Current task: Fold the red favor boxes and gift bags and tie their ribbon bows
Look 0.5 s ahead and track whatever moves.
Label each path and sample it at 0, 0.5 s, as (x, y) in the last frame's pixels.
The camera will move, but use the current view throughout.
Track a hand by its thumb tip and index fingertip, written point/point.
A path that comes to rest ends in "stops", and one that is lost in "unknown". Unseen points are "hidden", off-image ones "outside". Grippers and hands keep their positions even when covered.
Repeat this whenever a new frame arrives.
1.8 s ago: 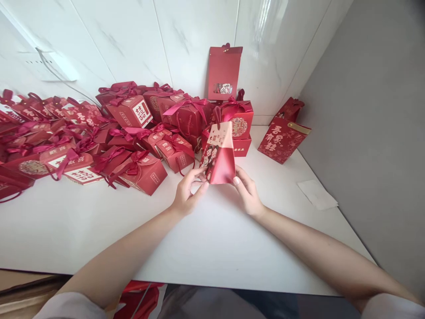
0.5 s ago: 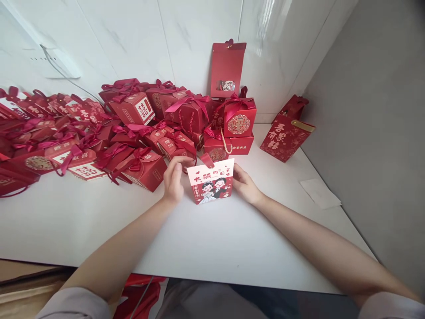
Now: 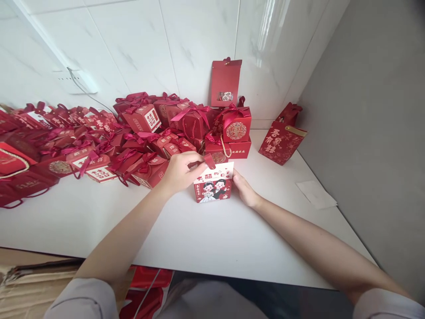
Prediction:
right hand: (231, 175)/(219, 170) (223, 183)/(217, 172)

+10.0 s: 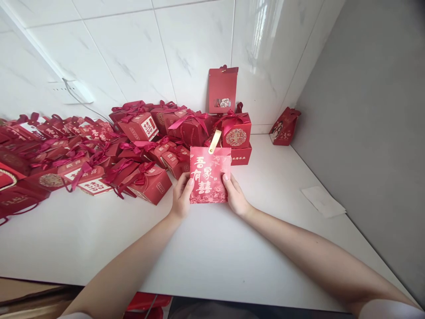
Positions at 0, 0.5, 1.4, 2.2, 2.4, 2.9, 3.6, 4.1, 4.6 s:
red floral gift bag with gold handle: (210, 175) (212, 169) (203, 169) (191, 166) (189, 166) (204, 177) (211, 174) (210, 173) (206, 166)
left hand: (193, 179)/(196, 178) (196, 178)/(213, 181) (189, 180)/(212, 181) (186, 180)/(213, 174) (174, 177)/(201, 170) (199, 185)/(191, 166) (208, 200)/(204, 168) (209, 195)/(209, 170) (216, 197)/(191, 165)
right hand: (224, 174)/(216, 169) (229, 176)/(228, 160) (213, 195)/(212, 173) (218, 190)/(213, 172) (223, 185)/(213, 173) (210, 208)/(214, 170) (222, 199)/(220, 167) (221, 192)/(218, 168) (222, 182)/(215, 173)

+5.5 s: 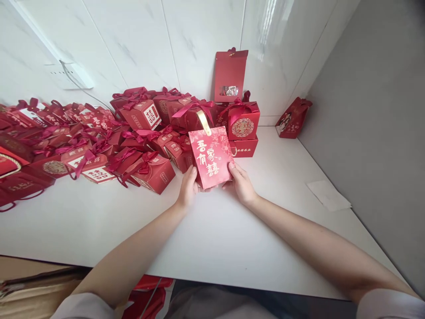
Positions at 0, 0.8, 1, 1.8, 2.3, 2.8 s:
red floral gift bag with gold handle: (212, 157) (218, 163) (218, 165) (208, 161) (205, 155) (182, 190)
left hand: (198, 168)/(204, 166) (208, 181)/(211, 163) (213, 187)/(212, 163) (191, 166)/(212, 174) (192, 162)/(195, 159) (174, 151)/(204, 158)
right hand: (229, 164)/(220, 165) (229, 162)/(218, 166) (228, 162)/(217, 166) (225, 176)/(217, 170) (219, 182)/(226, 170) (206, 227)/(193, 210)

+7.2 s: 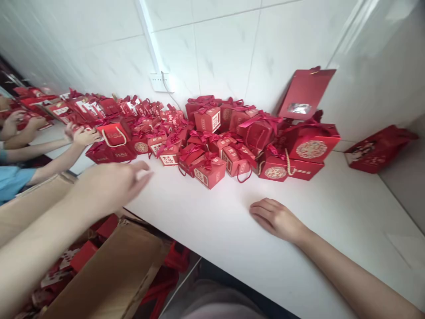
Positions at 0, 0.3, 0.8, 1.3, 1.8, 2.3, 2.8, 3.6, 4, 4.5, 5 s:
red favor box with gold medallion and ribbon bow: (312, 143) (312, 143) (312, 143) (316, 137) (283, 179) (281, 175) (284, 166) (282, 199) (279, 194) stops
right hand: (257, 217)/(250, 214) (256, 215)/(250, 212) (331, 146)/(367, 116) (324, 142)/(348, 117) (301, 202)/(303, 148) (299, 191)/(296, 154) (309, 170)/(293, 158) (332, 185)/(328, 194) (283, 206)/(283, 206) (273, 208)/(273, 216) (272, 212)/(274, 214)

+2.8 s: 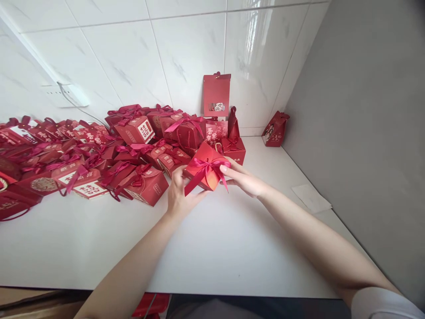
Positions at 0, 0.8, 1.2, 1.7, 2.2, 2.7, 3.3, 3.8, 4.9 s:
red favor box with gold medallion and ribbon bow: (208, 167) (213, 199) (208, 196) (212, 196) (210, 195) (210, 198) (211, 200) (211, 204) (209, 206)
left hand: (209, 190)/(187, 167) (204, 197)/(201, 194) (202, 192)/(197, 200) (204, 187)/(195, 196) (204, 186)/(194, 195) (202, 181)/(202, 194) (203, 181)/(200, 196) (205, 183)/(200, 200) (208, 194)/(192, 199)
right hand: (220, 166)/(213, 158) (240, 174)/(241, 182) (205, 209)/(209, 207) (202, 212)/(206, 220) (199, 218)/(204, 219) (222, 194)/(228, 220) (223, 201)/(234, 215) (230, 211)/(230, 223) (230, 211)/(236, 220)

